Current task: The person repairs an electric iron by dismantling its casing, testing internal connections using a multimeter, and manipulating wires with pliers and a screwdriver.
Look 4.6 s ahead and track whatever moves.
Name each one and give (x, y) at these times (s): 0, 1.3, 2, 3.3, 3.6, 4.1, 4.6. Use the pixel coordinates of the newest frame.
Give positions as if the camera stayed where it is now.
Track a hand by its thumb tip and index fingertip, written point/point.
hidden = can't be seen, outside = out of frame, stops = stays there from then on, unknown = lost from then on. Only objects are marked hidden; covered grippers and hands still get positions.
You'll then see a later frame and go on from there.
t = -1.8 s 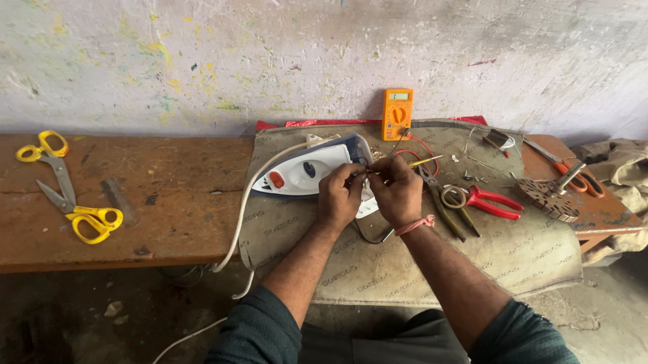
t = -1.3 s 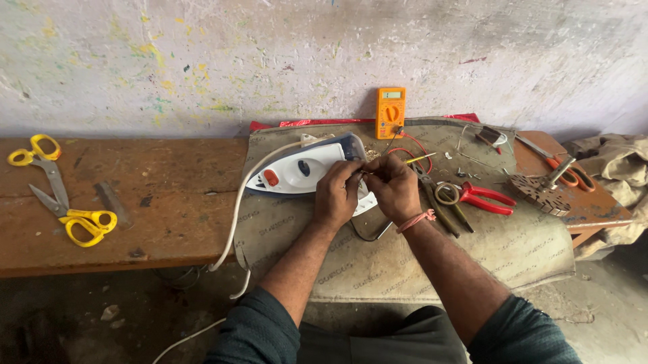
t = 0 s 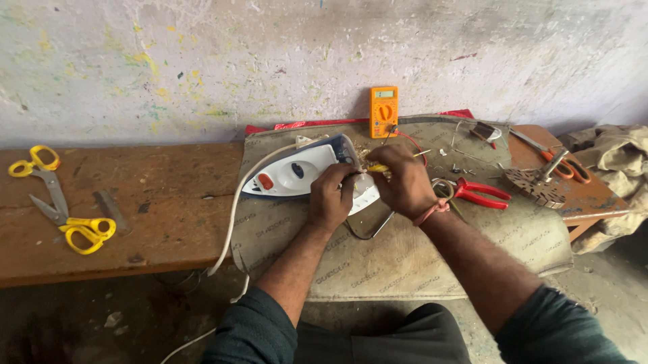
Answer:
right hand: (376, 163)/(377, 156) (364, 173)/(361, 172) (362, 173)/(362, 171) (364, 182)/(365, 178) (358, 174)/(362, 174) (374, 169)/(372, 165) (355, 171)/(358, 158)

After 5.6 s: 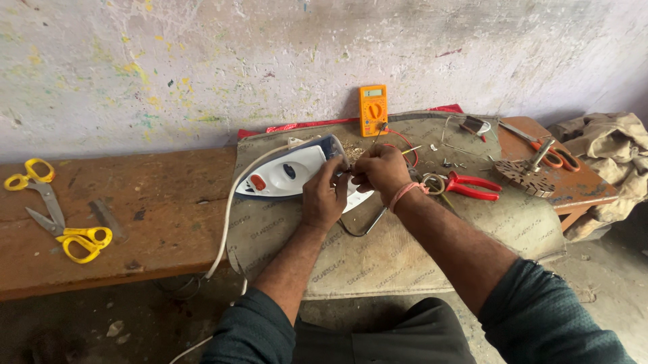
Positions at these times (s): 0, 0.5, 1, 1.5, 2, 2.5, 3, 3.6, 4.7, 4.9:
right hand: (357, 162)/(359, 163) (355, 179)/(351, 162) (352, 175)/(354, 169) (349, 179)/(356, 179) (345, 180)/(349, 185) (356, 166)/(354, 174) (346, 175)/(350, 175) (358, 167)/(355, 180) (354, 173)/(357, 181) (361, 177)/(357, 167)

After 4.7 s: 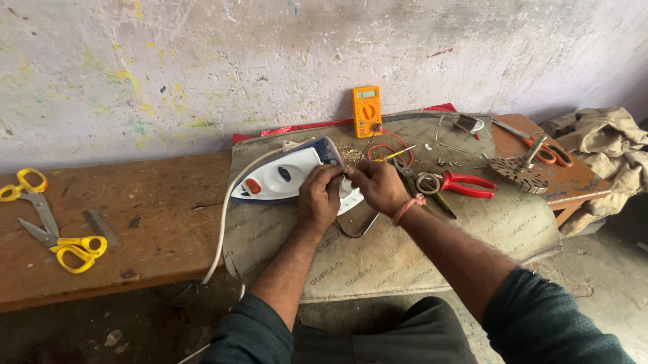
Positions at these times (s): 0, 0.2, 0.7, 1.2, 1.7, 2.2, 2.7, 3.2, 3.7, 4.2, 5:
slotted metal rotor disc with shaft: (520, 173) (520, 173) (520, 173) (520, 173) (520, 173) (520, 173) (518, 168) (574, 130) (569, 161) (556, 170) (542, 167)
left hand: (338, 175)/(340, 168) (337, 175)/(339, 167) (333, 177)/(337, 169) (336, 174)/(336, 168) (333, 175)/(334, 167) (332, 177)/(334, 161) (340, 176)/(326, 160) (343, 177)/(331, 162) (342, 175)/(330, 161) (340, 175)/(329, 161) (336, 171)/(326, 159)
right hand: (349, 174)/(353, 182) (357, 178)/(352, 168) (348, 183)/(343, 173) (338, 171)/(347, 174) (340, 177)/(348, 171) (342, 175)/(351, 172) (526, 138)/(543, 129) (599, 108)/(618, 105) (593, 131)/(602, 130) (570, 144)/(577, 142) (471, 142)/(474, 136)

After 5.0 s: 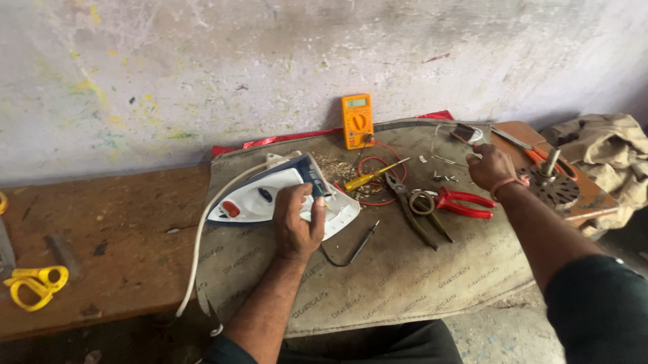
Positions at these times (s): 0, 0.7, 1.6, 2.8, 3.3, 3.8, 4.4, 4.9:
roll of black electrical tape: (421, 203) (421, 203) (419, 202) (369, 315) (355, 312) (367, 332) outside (379, 338)
strip of black electrical tape: hidden hidden hidden hidden (338, 295) (328, 299) (339, 312) (349, 323)
left hand: (320, 199)/(309, 186) (321, 197)/(310, 186) (320, 196)/(310, 183) (359, 307)/(350, 302) (333, 280)/(320, 286) (307, 283)/(300, 286) outside/(375, 344) (354, 329)/(349, 330)
right hand: (470, 158)/(474, 151) (464, 161)/(462, 146) (416, 171)/(411, 161) (369, 292)/(375, 288) (354, 331)/(357, 319) (366, 355)/(373, 337) outside (376, 357)/(357, 319)

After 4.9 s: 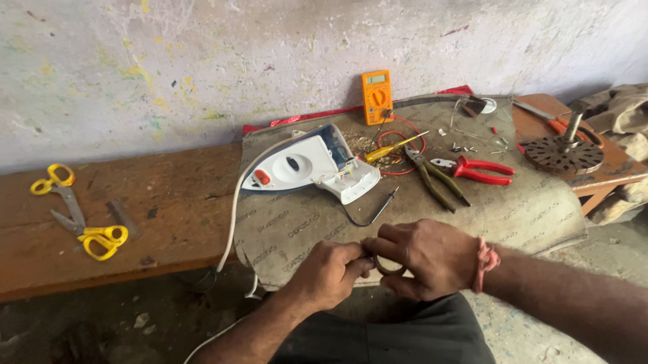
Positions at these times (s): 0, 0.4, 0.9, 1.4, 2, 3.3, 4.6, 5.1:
roll of black electrical tape: (390, 261) (395, 218) (455, 153) (438, 161) stops
strip of black electrical tape: (364, 257) (372, 219) (359, 211) (348, 204) (345, 210) (354, 162) (353, 170) (351, 167)
left hand: (369, 264)/(365, 265) (374, 228)/(358, 238) (312, 195)/(323, 202) (340, 193)/(353, 199) (325, 194)/(337, 199) (349, 167)/(346, 156) (350, 173)/(348, 161) (344, 169)/(346, 164)
right hand: (388, 282)/(371, 251) (393, 214)/(399, 203) (443, 155)/(448, 134) (343, 213)/(348, 199) (353, 226)/(356, 222) (363, 171)/(365, 165) (356, 163)/(366, 166) (363, 170)/(365, 161)

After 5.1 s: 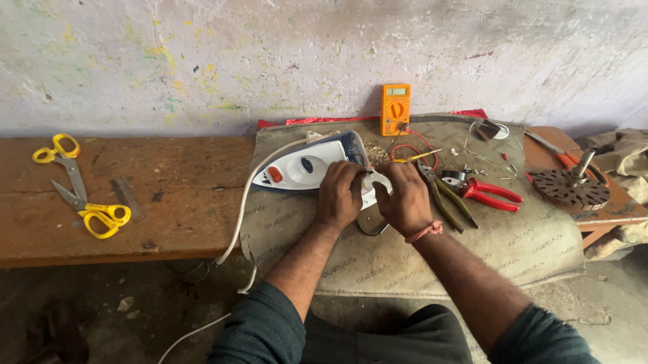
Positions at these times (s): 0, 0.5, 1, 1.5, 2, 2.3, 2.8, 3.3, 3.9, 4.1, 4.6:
right hand: (379, 178)/(384, 169) (365, 173)/(367, 169) (374, 166)/(379, 165) (381, 178)/(376, 163) (370, 179)/(372, 175) (369, 177)/(373, 177) (378, 173)/(369, 182) (379, 181)/(369, 167) (380, 165)/(386, 177) (379, 183)/(378, 167) (369, 170)/(372, 179)

